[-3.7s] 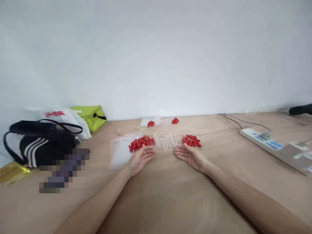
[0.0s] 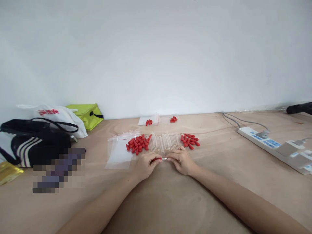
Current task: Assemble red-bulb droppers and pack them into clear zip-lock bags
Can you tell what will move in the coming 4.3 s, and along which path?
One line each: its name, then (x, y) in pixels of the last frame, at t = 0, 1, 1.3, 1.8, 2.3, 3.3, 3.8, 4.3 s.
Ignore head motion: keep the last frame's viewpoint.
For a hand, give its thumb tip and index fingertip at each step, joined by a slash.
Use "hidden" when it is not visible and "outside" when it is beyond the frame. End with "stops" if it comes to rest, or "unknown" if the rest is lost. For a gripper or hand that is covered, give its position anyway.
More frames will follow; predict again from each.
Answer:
red rubber bulb: (156, 159) (157, 160) (157, 161) (170, 134) (177, 134) stops
clear glass dropper tube: (165, 159) (166, 159) (166, 159) (177, 140) (180, 142) stops
red rubber bulb: hidden hidden hidden hidden hidden (185, 138) (177, 140) (170, 155)
left hand: (161, 160)/(163, 162) (162, 160)/(161, 162) (162, 161)/(161, 163) (155, 153)/(156, 144) (156, 155)/(157, 153) (165, 151)/(160, 150) (162, 143)/(159, 143) (161, 139)/(158, 140)
right hand: (168, 159)/(165, 161) (170, 159)/(168, 161) (169, 159)/(167, 162) (178, 143)/(176, 144) (180, 139)/(181, 137) (183, 140)/(183, 140) (181, 139)/(180, 140) (170, 157)/(173, 153)

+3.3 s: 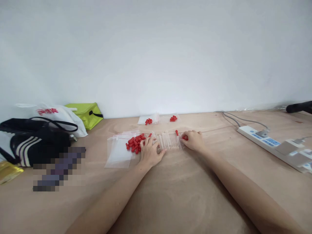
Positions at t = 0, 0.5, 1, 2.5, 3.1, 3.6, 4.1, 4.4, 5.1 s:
red rubber bulb: (185, 137) (177, 139) (170, 154) (171, 156) (169, 158) (173, 154) (173, 158) (172, 156) (192, 127)
clear glass dropper tube: hidden hidden (162, 140) (163, 156) (164, 158) (164, 155) (164, 158) (164, 157) (193, 140)
left hand: (165, 150)/(160, 149) (161, 143)/(159, 142) (161, 138)/(157, 139) (160, 158)/(164, 157) (161, 159)/(165, 158) (160, 157)/(162, 156) (160, 159)/(161, 164) (160, 158)/(162, 161) (159, 158)/(161, 151)
right hand: (182, 139)/(183, 139) (181, 138)/(180, 139) (169, 156)/(173, 152) (170, 159)/(166, 156) (169, 161)/(167, 160) (171, 157)/(170, 156) (170, 161)/(169, 161) (170, 159)/(168, 158) (190, 130)/(190, 128)

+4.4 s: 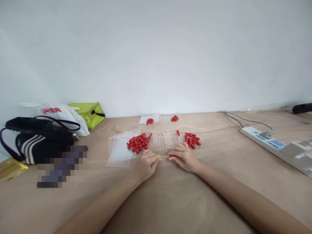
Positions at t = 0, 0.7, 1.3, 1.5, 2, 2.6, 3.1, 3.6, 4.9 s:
red rubber bulb: (173, 156) (194, 127) (182, 133) stops
clear glass dropper tube: (164, 157) (194, 140) (183, 143) (184, 143) (184, 143) (184, 143) hidden hidden hidden
red rubber bulb: hidden hidden hidden hidden (189, 138) (180, 153) (177, 155) (173, 153) (173, 155)
clear glass dropper tube: hidden hidden hidden hidden hidden (162, 138) (164, 142) (165, 154) (167, 155)
left hand: (161, 158)/(162, 161) (160, 158)/(162, 151) (158, 156)/(159, 153) (157, 153)/(156, 151) (162, 143)/(160, 142) (166, 138)/(162, 138) (164, 142)/(165, 143) (160, 155)/(165, 154) (163, 158)/(169, 156)
right hand: (170, 159)/(169, 158) (191, 131)/(191, 128) (180, 132)/(183, 131) (184, 136)/(189, 139) (185, 139)/(189, 143) (182, 156)/(186, 157) (177, 156)/(177, 156) (175, 156)/(169, 153) (173, 157)/(168, 156)

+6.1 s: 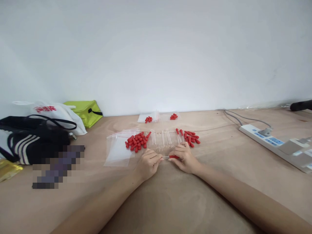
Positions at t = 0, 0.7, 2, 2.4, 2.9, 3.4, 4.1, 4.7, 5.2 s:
red rubber bulb: (173, 157) (186, 127) (181, 132) hidden hidden hidden hidden hidden hidden
clear glass dropper tube: (165, 157) (182, 140) (184, 142) hidden hidden hidden hidden hidden hidden
red rubber bulb: hidden hidden (188, 133) (187, 135) (173, 150) (171, 152) (169, 154) (169, 156) (172, 155)
clear glass dropper tube: hidden hidden (163, 136) (163, 137) (162, 152) (162, 152) (163, 153) stops
left hand: (162, 158)/(162, 161) (161, 155)/(163, 147) (164, 136)/(160, 136) (162, 135)/(160, 136) (154, 153)/(159, 152) (156, 153)/(159, 152) (156, 154)/(162, 153) (154, 155)/(162, 155) (158, 156)/(164, 156)
right hand: (170, 160)/(170, 159) (184, 125)/(181, 121) (188, 134)/(191, 137) (181, 134)/(180, 130) (172, 153)/(173, 151) (170, 154)/(166, 153) (168, 155)/(164, 155) (169, 157)/(166, 158) (168, 157)/(166, 157)

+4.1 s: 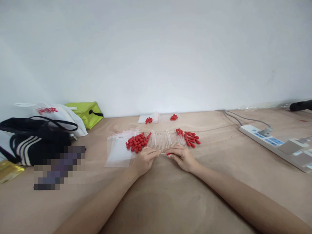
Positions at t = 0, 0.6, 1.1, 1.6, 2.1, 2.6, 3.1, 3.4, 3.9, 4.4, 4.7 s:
red rubber bulb: (169, 154) (169, 157) (172, 156) (174, 155) (172, 155) (182, 128) (183, 129) stops
clear glass dropper tube: (163, 154) (164, 156) (164, 155) (164, 156) (163, 155) (175, 144) (185, 141) (185, 143) (185, 143) hidden hidden
red rubber bulb: hidden hidden hidden hidden hidden hidden hidden hidden (191, 133) (179, 148) (174, 157)
left hand: (156, 154)/(162, 154) (154, 156)/(163, 156) (158, 156)/(164, 156) (159, 156)/(160, 159) (159, 157)/(160, 160) (160, 157)/(162, 151) (160, 157)/(162, 157) (160, 157)/(163, 157) (156, 146)/(156, 146) (170, 135)/(164, 136) (167, 134)/(164, 136)
right hand: (169, 156)/(164, 155) (169, 158)/(166, 159) (168, 158)/(166, 157) (170, 158)/(169, 158) (168, 158)/(168, 158) (179, 132)/(179, 124) (182, 131)/(182, 129) (189, 129)/(189, 129) (189, 134)/(191, 135) (183, 151)/(184, 152) (178, 158)/(180, 160)

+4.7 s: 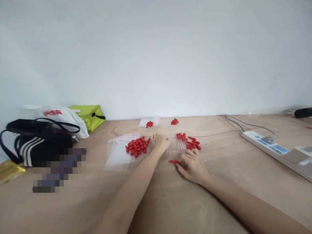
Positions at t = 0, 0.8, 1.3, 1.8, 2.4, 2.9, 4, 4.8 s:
red rubber bulb: (174, 162) (170, 158) (170, 161) (170, 166) (174, 163) (173, 165) (183, 132) (184, 135)
clear glass dropper tube: (166, 140) (162, 159) (163, 160) (164, 166) (165, 162) (164, 166) (186, 145) (186, 146)
left hand: (168, 138)/(165, 140) (158, 161)/(163, 160) (159, 163)/(164, 161) (161, 167)/(164, 167) (160, 165)/(161, 164) (160, 167)/(161, 170) (162, 168)/(164, 163) (172, 140)/(165, 140)
right hand: (178, 164)/(181, 165) (172, 160)/(165, 156) (169, 165)/(164, 162) (169, 169)/(165, 168) (170, 166)/(169, 164) (169, 169)/(169, 168) (180, 133)/(181, 131) (194, 150)/(197, 153)

